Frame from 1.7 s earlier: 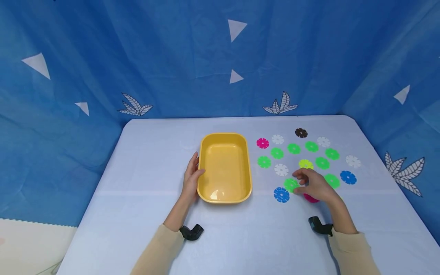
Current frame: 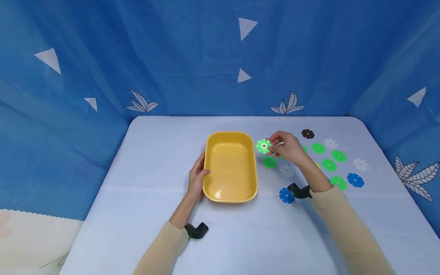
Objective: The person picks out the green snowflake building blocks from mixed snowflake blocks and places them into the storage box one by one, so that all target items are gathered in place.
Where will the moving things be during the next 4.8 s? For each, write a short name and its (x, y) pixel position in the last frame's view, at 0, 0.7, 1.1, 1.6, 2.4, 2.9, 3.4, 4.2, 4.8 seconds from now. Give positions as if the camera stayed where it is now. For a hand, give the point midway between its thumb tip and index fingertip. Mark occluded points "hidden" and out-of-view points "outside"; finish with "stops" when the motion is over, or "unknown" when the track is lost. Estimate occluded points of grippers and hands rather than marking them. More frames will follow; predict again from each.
green snowflake block: (264, 146) (231, 147) (224, 152) stops
green snowflake block: (270, 163) (270, 163) (270, 163) (270, 163) (270, 163) (270, 163) (270, 163) (269, 162) (268, 151)
right hand: (269, 145) (234, 146) (228, 151) (226, 150) (249, 149) (274, 158) (272, 162) (273, 162) (274, 150)

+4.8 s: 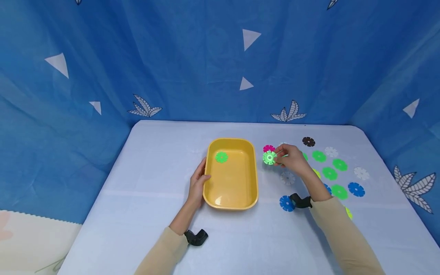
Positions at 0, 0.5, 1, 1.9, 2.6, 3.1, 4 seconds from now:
green snowflake block: (269, 157) (248, 153) (229, 161) (223, 169) stops
right hand: (275, 156) (253, 153) (233, 161) (227, 168) (226, 168) (251, 162) (288, 160)

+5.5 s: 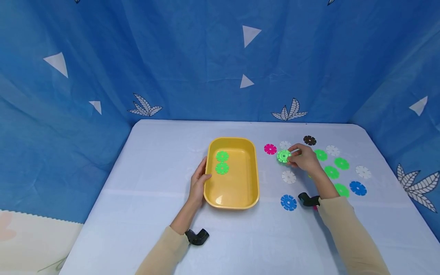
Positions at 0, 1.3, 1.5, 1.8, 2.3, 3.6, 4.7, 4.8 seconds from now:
green snowflake block: (284, 156) (225, 174) (224, 178) (223, 180) stops
right hand: (289, 155) (229, 174) (227, 178) (227, 180) (226, 180) (295, 155) (307, 158) (307, 157)

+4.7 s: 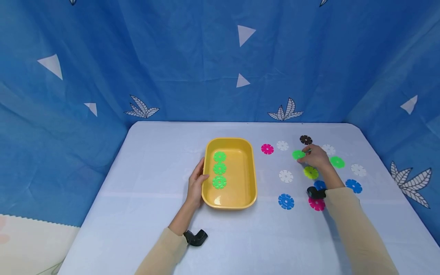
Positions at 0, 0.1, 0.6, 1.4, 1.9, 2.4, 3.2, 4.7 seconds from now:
green snowflake block: (298, 154) (298, 154) (299, 155) (255, 156) (231, 174) (220, 191) (220, 197) (219, 197)
right hand: (303, 157) (304, 157) (305, 154) (260, 156) (236, 175) (224, 192) (223, 197) (315, 178)

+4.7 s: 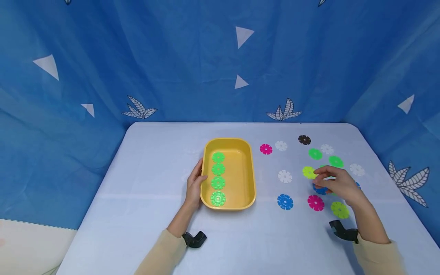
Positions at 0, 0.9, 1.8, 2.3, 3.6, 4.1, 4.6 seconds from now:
green snowflake block: (336, 189) (336, 189) (337, 188) (337, 182) (236, 176) (233, 191) (235, 196)
right hand: (315, 178) (344, 187) (345, 191) (346, 181) (238, 174) (233, 188) (235, 193)

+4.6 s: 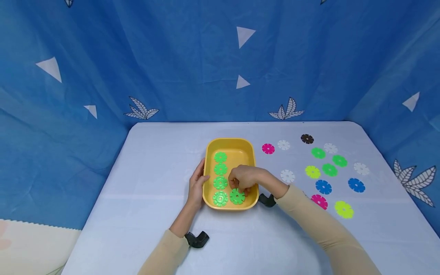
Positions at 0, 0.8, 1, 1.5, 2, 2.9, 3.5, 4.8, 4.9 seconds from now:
green snowflake block: (330, 170) (330, 170) (330, 170) (330, 170) (330, 170) (330, 170) (333, 168) (268, 152) (261, 153)
right hand: (238, 193) (238, 192) (238, 187) (286, 175) (337, 165) (335, 171) (340, 170) (272, 149) (265, 150)

